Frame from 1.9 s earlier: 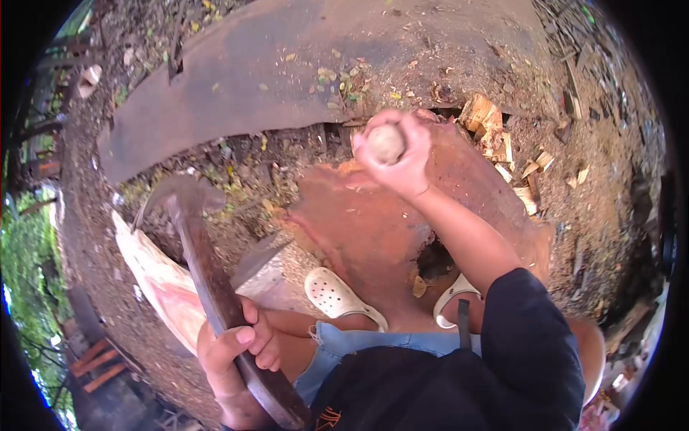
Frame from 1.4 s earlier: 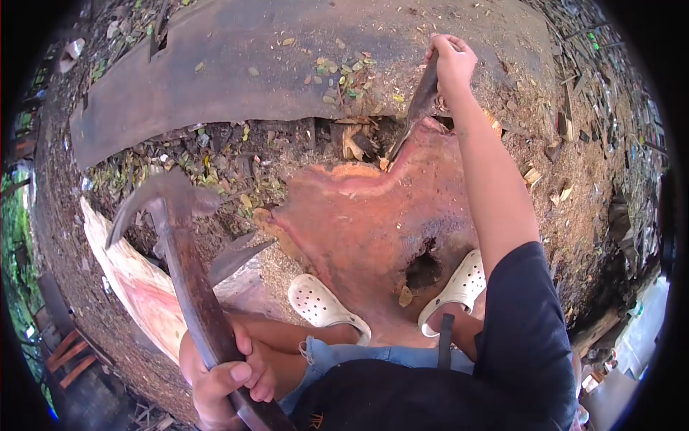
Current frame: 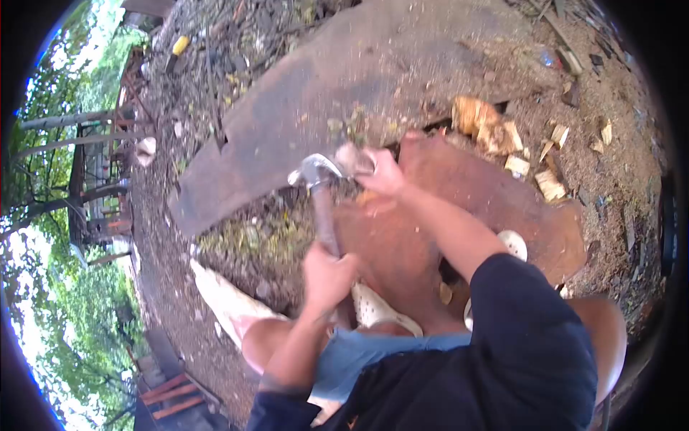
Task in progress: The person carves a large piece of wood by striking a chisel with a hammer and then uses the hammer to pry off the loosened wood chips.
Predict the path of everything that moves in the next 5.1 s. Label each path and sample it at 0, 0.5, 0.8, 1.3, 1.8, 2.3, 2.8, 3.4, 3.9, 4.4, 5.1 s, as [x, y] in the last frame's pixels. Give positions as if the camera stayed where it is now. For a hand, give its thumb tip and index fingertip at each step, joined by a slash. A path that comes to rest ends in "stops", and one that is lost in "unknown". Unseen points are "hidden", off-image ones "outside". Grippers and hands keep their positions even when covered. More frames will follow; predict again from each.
claw hammer with dark wooden handle: [325, 221] [339, 212] [43, 305] [109, 260] [166, 243] [284, 235] [203, 267] [204, 271] [199, 269] [198, 258] [224, 223]
wood-handled chisel: [358, 164] [363, 162] [359, 164] [362, 164] [362, 164] [362, 163] [355, 150] [370, 130] [359, 149] [340, 170] [308, 126]
left hand: [343, 252]/[337, 245] [288, 244]/[291, 241] [68, 281]/[60, 273] [156, 273]/[159, 265] [194, 261]/[193, 257] [309, 269]/[299, 262] [226, 289]/[231, 284] [221, 303]/[228, 291] [204, 287]/[214, 278] [199, 267]/[210, 260] [230, 233]/[240, 238]
right hand: [355, 179]/[358, 168] [355, 172]/[360, 160] [355, 174]/[356, 159] [357, 173]/[359, 159] [359, 170]/[361, 158] [359, 172]/[361, 156] [333, 141]/[344, 139] [351, 101]/[357, 102] [347, 122]/[356, 124] [328, 154]/[340, 144] [305, 149]/[307, 140]

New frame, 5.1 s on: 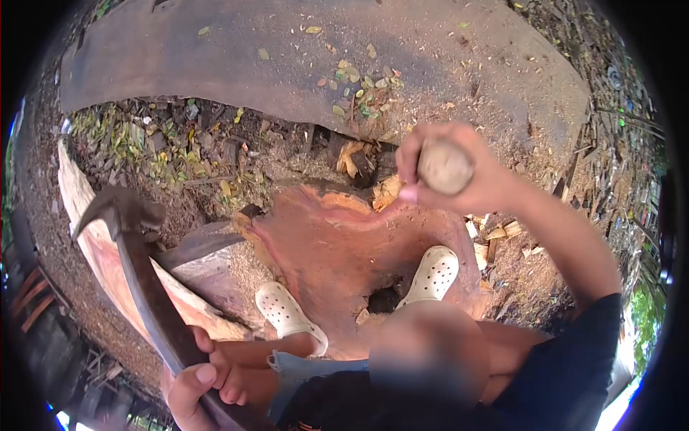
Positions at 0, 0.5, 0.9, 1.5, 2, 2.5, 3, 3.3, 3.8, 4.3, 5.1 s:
claw hammer with dark wooden handle: [151, 296] [215, 372] [254, 393] [270, 409] [280, 395] hidden [275, 270] hidden hidden hidden [330, 258]
wood-handled chisel: [439, 167] [465, 137] [470, 173] [479, 200] [392, 177] [341, 168] [343, 180] [339, 178] [354, 171] [350, 174] [351, 179]
left hand: [207, 369]/[208, 347] [281, 415]/[265, 395] [320, 427]/[304, 412] outside/[313, 422] [340, 423]/[317, 410] outside [300, 343]/[280, 317] unknown
right hand: [400, 197]/[412, 180] [481, 118]/[485, 102] [431, 182]/[446, 163] [439, 216]/[450, 198] [376, 209]/[377, 155] [334, 198]/[329, 168] [339, 212]/[332, 185] [335, 210]/[329, 169] [346, 201]/[345, 181] stops

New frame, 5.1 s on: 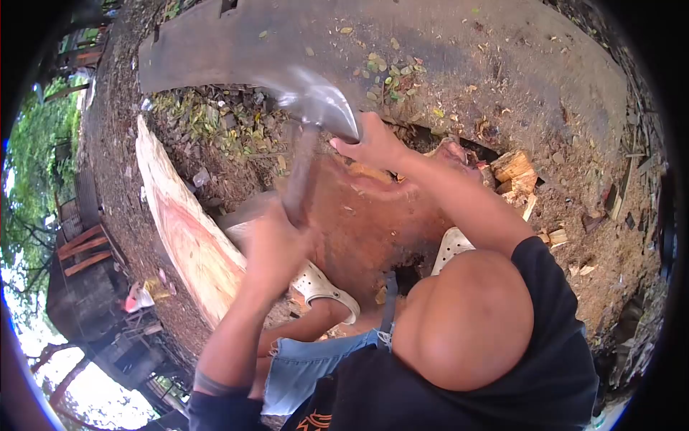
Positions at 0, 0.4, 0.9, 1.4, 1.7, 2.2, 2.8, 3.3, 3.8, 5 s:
claw hammer with dark wooden handle: [301, 172] [26, 224] [52, 317] [50, 333] [316, 206] [220, 212] [331, 224] [177, 271] [347, 274] [280, 217]
wood-handled chisel: [347, 131] [345, 127] [355, 149] [356, 148] [363, 152] [360, 150] [372, 157] [431, 100] [440, 112] [379, 90]
right hand: [337, 146]/[343, 134] [336, 143]/[341, 131] [348, 159]/[354, 134] [350, 169]/[357, 152] [348, 178]/[352, 164] [352, 170]/[352, 149] [359, 179]/[353, 155] [393, 100]/[405, 91] [418, 109]/[430, 102] [364, 102]/[370, 85]

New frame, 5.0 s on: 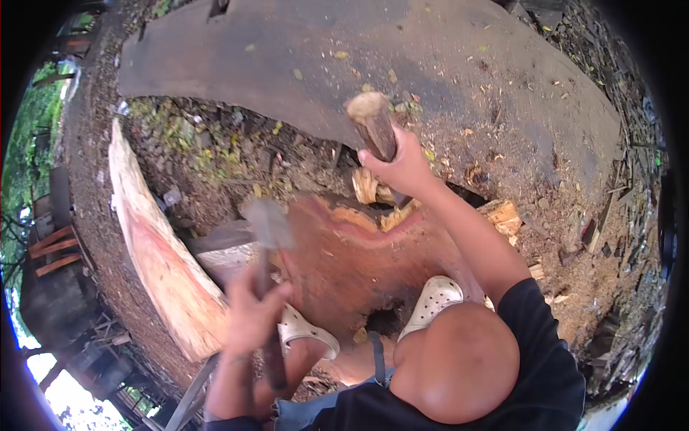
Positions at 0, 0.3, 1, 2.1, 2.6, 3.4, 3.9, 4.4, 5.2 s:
claw hammer with dark wooden handle: [265, 280] [47, 234] [298, 208] hidden hidden [299, 235] [345, 265] [218, 274] [310, 310]
wood-handled chisel: [380, 142] [369, 153] [367, 160] [373, 154] [380, 163] [386, 189] [390, 207] [443, 170] [421, 177]
right hand: [363, 156]/[370, 133] [359, 175]/[366, 145] [360, 179]/[368, 141] [368, 172]/[373, 145] [370, 183]/[373, 158] [383, 200]/[383, 173] [385, 217]/[381, 200] [410, 169]/[421, 168] [385, 172]/[404, 167]

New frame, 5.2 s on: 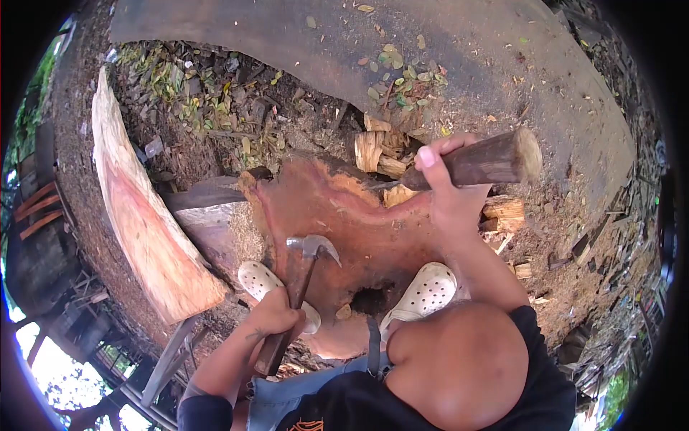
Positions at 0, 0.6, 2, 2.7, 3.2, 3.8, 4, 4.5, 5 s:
claw hammer with dark wooden handle: [297, 289] [283, 279] [235, 251] [233, 257] [230, 260] [235, 262] [239, 265] [96, 313] hidden
wood-handled chisel: [463, 166] [459, 209] [385, 269] [375, 261] [367, 260] [372, 245] [370, 244] [356, 246] [368, 238]
left hand: [301, 313]/[290, 313] [299, 291]/[293, 288] [216, 252]/[243, 259] [219, 258]/[244, 265] [218, 260]/[244, 266] [220, 264]/[247, 269] [222, 272]/[247, 272] [128, 333]/[113, 313] outside
right hand: [421, 150]/[444, 149] [421, 199]/[437, 188] [334, 246]/[352, 249] [325, 247]/[346, 246] [312, 246]/[340, 239] [327, 241]/[348, 232] [323, 249]/[348, 228] [323, 258]/[330, 242] [334, 254]/[347, 235]

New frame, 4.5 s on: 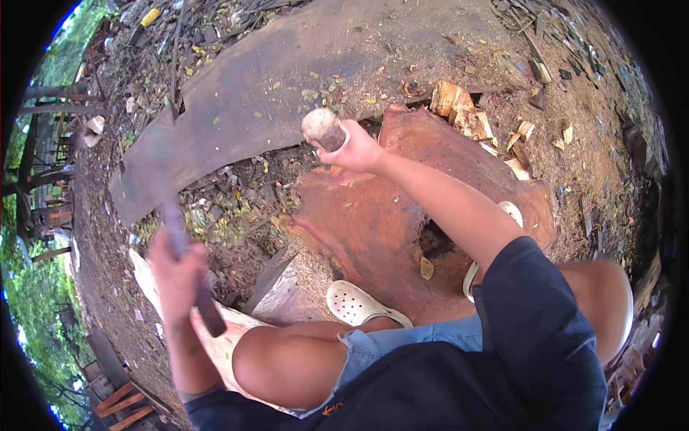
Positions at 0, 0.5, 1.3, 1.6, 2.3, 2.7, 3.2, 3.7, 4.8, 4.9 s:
claw hammer with dark wooden handle: [174, 224] [97, 234] [200, 220] [199, 211] [311, 198] hidden hidden hidden hidden hidden
wood-handled chisel: [329, 134] [330, 125] [319, 130] [324, 131] [330, 138] [326, 143] [325, 143] [323, 148] [322, 142] [323, 142]
left hand: [199, 246]/[188, 238] [175, 234]/[147, 212] [251, 235]/[235, 223] [260, 230]/[238, 218] [341, 235]/[319, 231] unknown

